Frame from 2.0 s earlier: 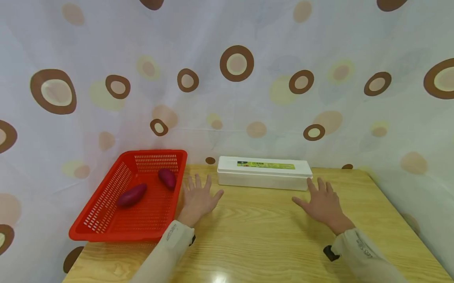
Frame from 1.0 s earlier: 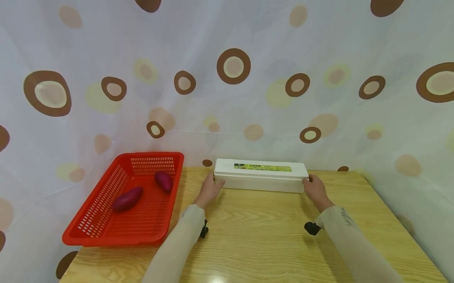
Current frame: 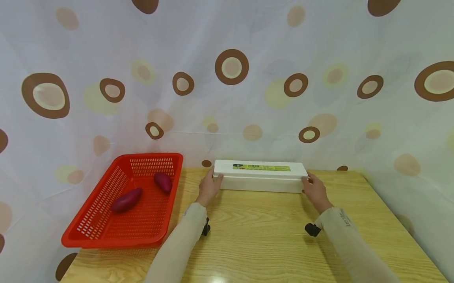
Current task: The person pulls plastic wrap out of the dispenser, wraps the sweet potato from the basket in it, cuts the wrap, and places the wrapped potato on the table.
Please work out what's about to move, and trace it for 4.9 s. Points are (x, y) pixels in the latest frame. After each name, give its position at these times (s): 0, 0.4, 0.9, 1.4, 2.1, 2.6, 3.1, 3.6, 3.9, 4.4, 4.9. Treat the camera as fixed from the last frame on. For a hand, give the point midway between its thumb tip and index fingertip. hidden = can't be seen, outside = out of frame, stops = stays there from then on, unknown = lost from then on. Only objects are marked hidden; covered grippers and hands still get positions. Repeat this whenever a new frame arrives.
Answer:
left hand: (224, 167) (225, 164) (223, 156) (222, 155) (224, 156) (225, 158) (236, 163) (238, 167) (237, 167) (238, 157) (233, 154)
right hand: (307, 171) (308, 168) (308, 158) (304, 155) (301, 156) (299, 158) (283, 168) (285, 167) (285, 170) (284, 169) (281, 168)

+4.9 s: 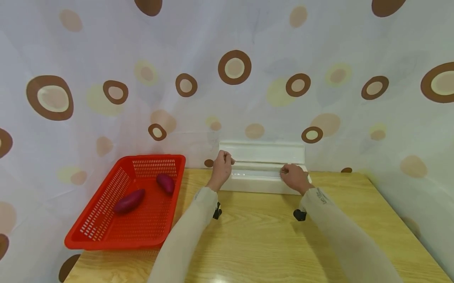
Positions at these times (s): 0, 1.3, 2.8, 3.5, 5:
sheet of clear plastic wrap: (258, 170) (260, 169) (259, 162) (260, 158) (264, 173)
left hand: (236, 155) (236, 155) (231, 142) (230, 137) (228, 166)
right hand: (284, 169) (291, 162) (297, 149) (300, 143) (311, 169)

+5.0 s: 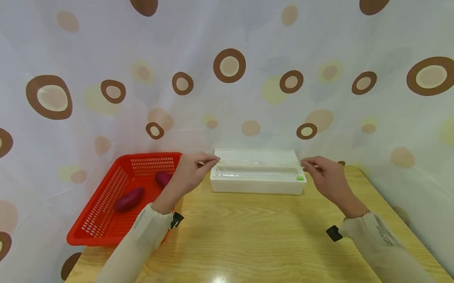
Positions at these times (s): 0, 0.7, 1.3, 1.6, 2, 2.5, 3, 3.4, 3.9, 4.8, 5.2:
sheet of clear plastic wrap: (260, 167) (258, 152) (260, 171) (260, 206) (257, 217) (257, 219) stops
left hand: (224, 161) (226, 130) (222, 167) (226, 224) (229, 249) (230, 254) (225, 259) (221, 230) (180, 179) (151, 187) (149, 190)
right hand: (304, 163) (304, 139) (309, 170) (302, 210) (292, 237) (292, 250) (292, 251) (291, 251) stops

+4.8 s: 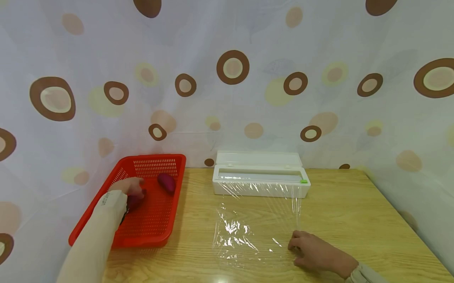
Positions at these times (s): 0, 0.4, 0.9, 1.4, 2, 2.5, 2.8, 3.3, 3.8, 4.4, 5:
purple sweet potato: (134, 201) (135, 201) (136, 203) (142, 181) (183, 167) (232, 203) (250, 223) (265, 240) (268, 247) stops
left hand: (153, 188) (151, 192) (153, 192) (155, 177) (191, 165) (236, 200) (253, 217) (265, 233) (269, 241) (269, 248) (268, 252)

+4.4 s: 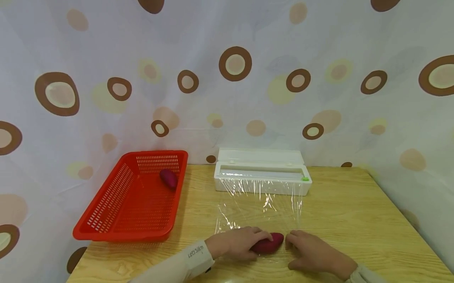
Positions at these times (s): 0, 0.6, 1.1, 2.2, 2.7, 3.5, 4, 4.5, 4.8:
sheet of clear plastic wrap: (260, 219) (260, 216) (260, 215) (261, 208) (261, 205) (261, 204) stops
purple sweet potato: (267, 244) (267, 243) (267, 241) (263, 233) (260, 228) (263, 225) (264, 223) (263, 221) (262, 219)
left hand: (269, 244) (269, 248) (272, 239) (265, 227) (260, 219) (262, 221) (262, 219) (261, 216) (259, 215)
right hand: (291, 253) (287, 246) (287, 239) (269, 228) (266, 219) (270, 215) (272, 212) (272, 212) (267, 213)

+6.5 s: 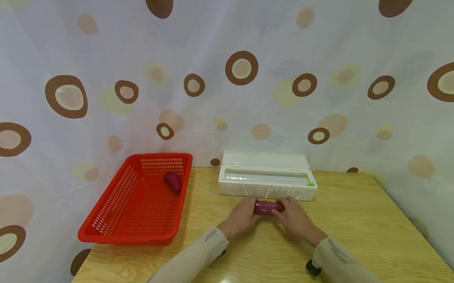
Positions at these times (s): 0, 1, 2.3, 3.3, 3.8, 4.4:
purple sweet potato: (267, 208) (268, 204) stops

